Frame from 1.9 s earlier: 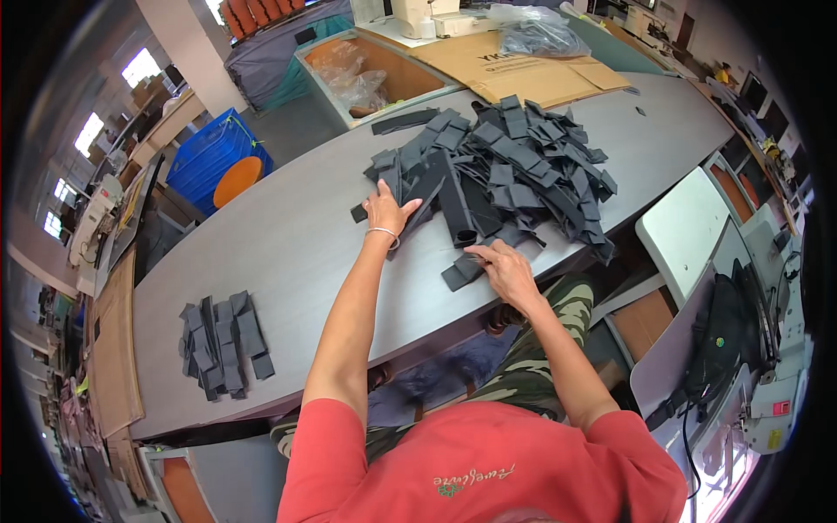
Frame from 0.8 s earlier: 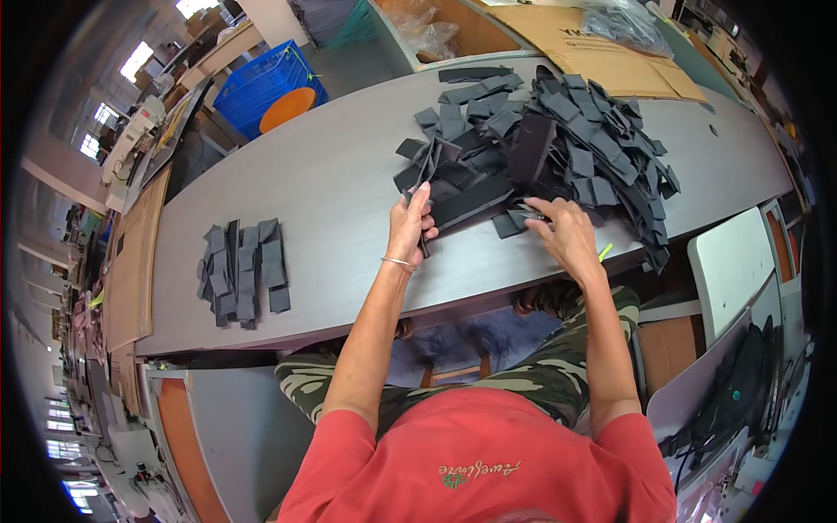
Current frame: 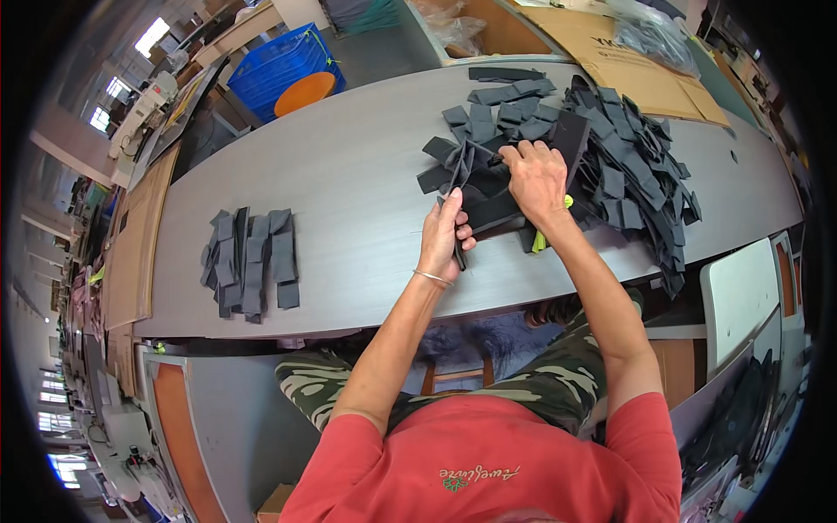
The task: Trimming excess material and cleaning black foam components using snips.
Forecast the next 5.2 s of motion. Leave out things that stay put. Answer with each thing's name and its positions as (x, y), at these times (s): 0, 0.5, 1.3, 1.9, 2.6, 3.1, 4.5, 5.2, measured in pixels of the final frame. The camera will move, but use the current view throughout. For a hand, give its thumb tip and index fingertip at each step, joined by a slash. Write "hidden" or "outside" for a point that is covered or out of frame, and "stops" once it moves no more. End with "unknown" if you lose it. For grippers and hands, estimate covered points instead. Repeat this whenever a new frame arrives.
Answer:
black foam strap with grey fabric loops: (459, 186) (456, 190) (419, 264) (414, 280) (424, 291) (403, 278) (382, 280) (390, 267)
thread snips with yellow cord: hidden hidden (448, 248) (445, 252) (438, 254) (425, 302) (437, 314) (499, 234)
black foam strap with grey edging: (568, 146) (573, 147) (549, 158) stops
left hand: (455, 189)/(456, 202) (448, 194)/(455, 209) (396, 252)/(426, 254) (393, 267)/(422, 266) (408, 280)/(432, 279) (384, 269)/(401, 256) (364, 269)/(381, 261) (315, 280)/(394, 267)
right hand: (509, 160)/(505, 151) (516, 169)/(513, 156) (454, 251)/(447, 236) (447, 257)/(440, 247) (445, 256)/(437, 247) (429, 309)/(420, 296) (442, 319)/(435, 306) (459, 251)/(456, 241)

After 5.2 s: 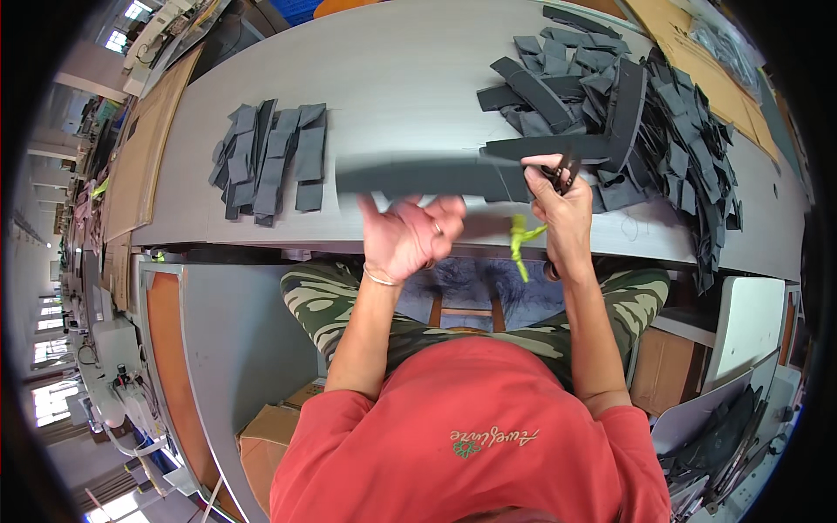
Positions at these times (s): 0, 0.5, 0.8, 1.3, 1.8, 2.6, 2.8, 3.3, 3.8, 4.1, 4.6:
black foam strap with grey fabric loops: (438, 179) (424, 172) (432, 169) (474, 186) (454, 183) (487, 209) (469, 200) (470, 200) (477, 217) (454, 162) (464, 178)
thread snips with yellow cord: (565, 171) (515, 223) (506, 205) (534, 182) (500, 243) (556, 165) (538, 173) (498, 212) (512, 221) (503, 195) (501, 189)
left hand: (350, 179)/(449, 178) (449, 185)/(437, 155) (435, 178)/(450, 178) (477, 269)/(488, 188) (468, 238)/(472, 185) (485, 249)/(479, 213) (462, 222)/(465, 205) (461, 217)/(462, 204) (464, 240)/(461, 224) (445, 230)/(452, 221) (453, 229)/(449, 223)
right hand: (519, 178)/(518, 167) (476, 232)/(476, 223) (485, 211)/(492, 178) (504, 184)/(506, 202) (486, 247)/(470, 205) (522, 165)/(512, 176) (513, 166)/(510, 163) (500, 217)/(499, 203) (497, 217)/(491, 196) (486, 205)/(484, 205) (487, 192)/(493, 177)

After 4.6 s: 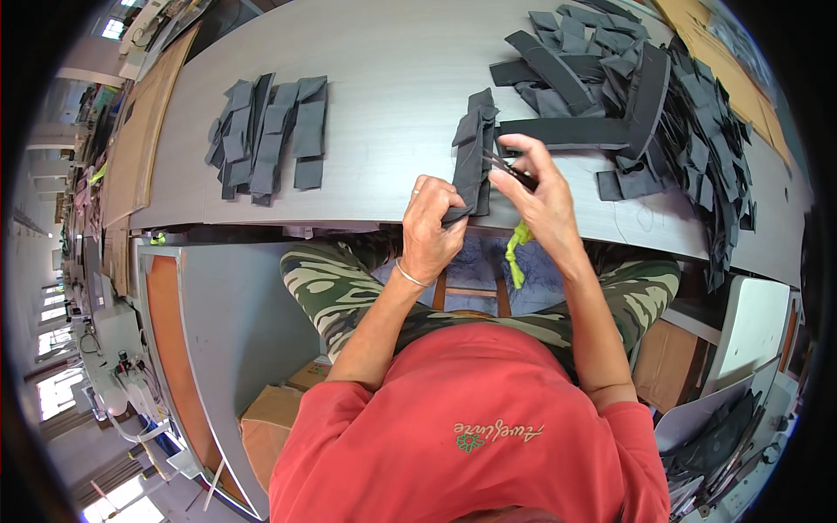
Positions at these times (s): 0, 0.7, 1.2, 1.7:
thread snips with yellow cord: (511, 170) (519, 192) (504, 203) (490, 213)
left hand: (459, 210)/(455, 205) (456, 210)/(449, 210) (459, 218)/(456, 221) (440, 186)/(446, 163)
right hand: (497, 173)/(503, 156) (511, 195)/(510, 186) (473, 189)/(480, 181) (471, 219)/(470, 192)

